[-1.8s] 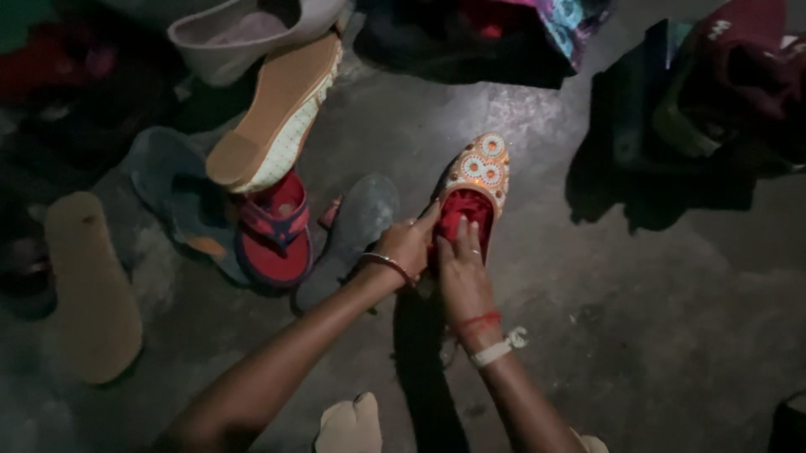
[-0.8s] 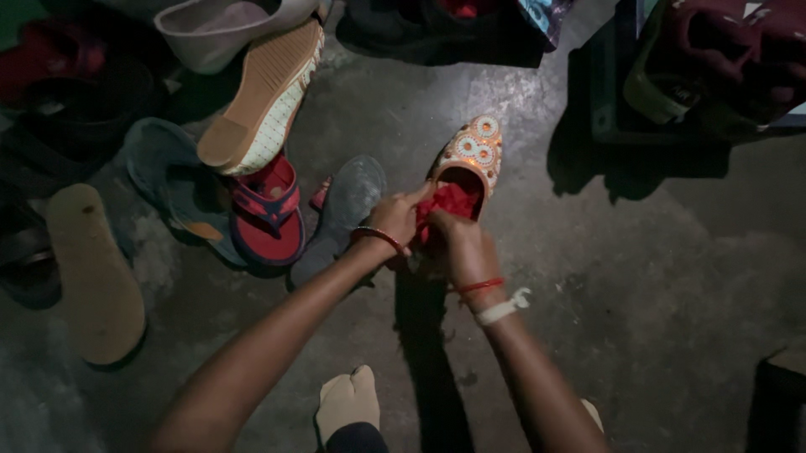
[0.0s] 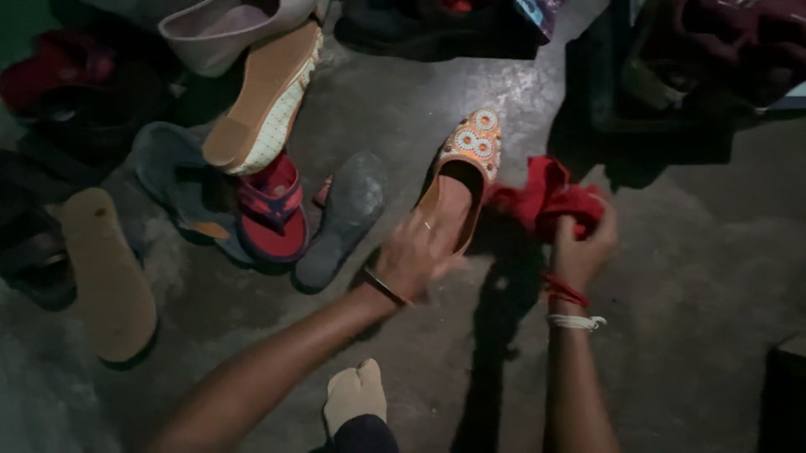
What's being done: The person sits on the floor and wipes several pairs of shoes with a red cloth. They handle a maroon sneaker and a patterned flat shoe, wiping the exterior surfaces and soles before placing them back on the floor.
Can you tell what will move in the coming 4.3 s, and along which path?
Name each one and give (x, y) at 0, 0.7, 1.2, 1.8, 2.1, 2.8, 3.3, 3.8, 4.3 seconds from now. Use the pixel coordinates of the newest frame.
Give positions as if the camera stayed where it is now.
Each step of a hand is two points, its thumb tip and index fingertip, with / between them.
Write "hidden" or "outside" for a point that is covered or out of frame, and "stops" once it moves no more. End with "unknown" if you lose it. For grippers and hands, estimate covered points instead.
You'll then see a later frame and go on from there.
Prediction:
red cloth: (548, 201) (551, 204) (549, 204) (400, 217) (500, 171) (542, 200) (585, 203) (597, 218) (511, 210)
orange and white patterned flat shoe: (458, 186) (435, 172) (435, 189) (482, 198) (449, 226) (452, 249) (471, 244) (553, 98) (531, 115)
left hand: (454, 259)/(454, 221) (372, 184)/(395, 170) (381, 162)/(393, 180) (400, 189)/(423, 204) (403, 187)/(420, 220) (455, 297)/(443, 274) (438, 283)/(470, 271) (538, 202)/(569, 116) (313, 165)/(270, 95)
right hand: (557, 213)/(579, 196) (514, 232)/(559, 205) (517, 231)/(557, 206) (420, 241)/(419, 213) (513, 172)/(514, 163) (558, 214)/(567, 184) (578, 234)/(597, 199) (573, 247)/(601, 216) (514, 236)/(518, 201)

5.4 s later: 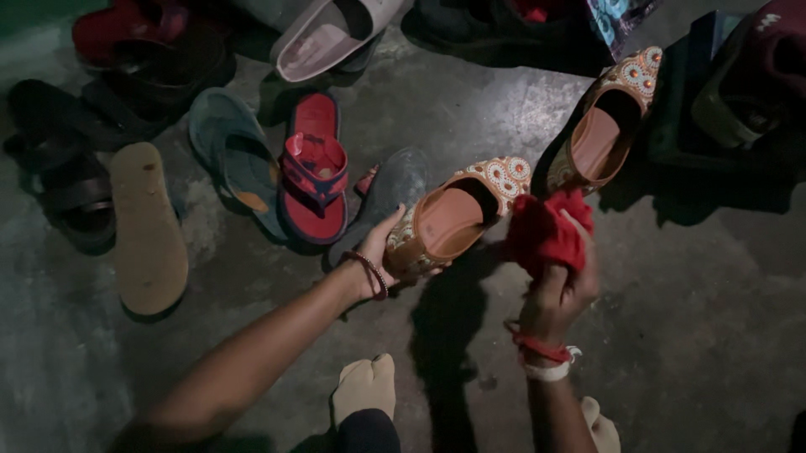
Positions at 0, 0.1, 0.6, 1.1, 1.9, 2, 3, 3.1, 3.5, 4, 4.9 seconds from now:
red cloth: (548, 233) (540, 234) (457, 219) (452, 215) (493, 172) (484, 170) (507, 154) (472, 179) (517, 158) (515, 153) (461, 159)
orange and white patterned flat shoe: (456, 216) (450, 216) (466, 213) (465, 208) (472, 213) (464, 213) (453, 219) (445, 231) (451, 226) (445, 229) (427, 246)
left hand: (400, 204)/(435, 220) (403, 210)/(433, 223) (415, 214)/(433, 217) (423, 207)/(436, 212) (433, 213)/(444, 214) (429, 213)/(441, 214) (426, 213)/(435, 208) (424, 210)/(424, 221) (422, 221)/(434, 211) (415, 227)/(422, 221) (410, 213)/(414, 190)
right hand: (560, 253)/(566, 214) (578, 266)/(583, 217) (444, 257)/(439, 235) (470, 237)/(452, 244) (476, 197)/(482, 185) (474, 186)/(476, 183) (506, 169)/(501, 153) (466, 218)/(460, 196) (518, 164)/(515, 142) (516, 157)/(514, 144) (449, 182)/(443, 157)

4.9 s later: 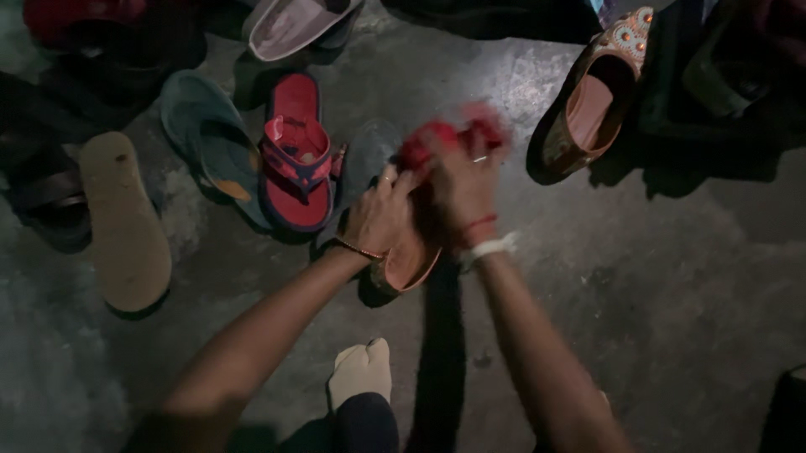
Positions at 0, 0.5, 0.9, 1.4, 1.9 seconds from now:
red cloth: (448, 141) (460, 223) (480, 136) (530, 183) (499, 149)
orange and white patterned flat shoe: (416, 233) (424, 212) (431, 207) (422, 206) (425, 217)
left hand: (399, 199)/(402, 175) (402, 192)/(408, 162) (427, 191)/(434, 189) (412, 164)/(438, 159) (422, 178)/(455, 177)
right hand: (437, 166)/(430, 140) (464, 223)/(474, 212) (490, 147)/(503, 134) (536, 198)/(543, 180) (511, 170)/(520, 130)

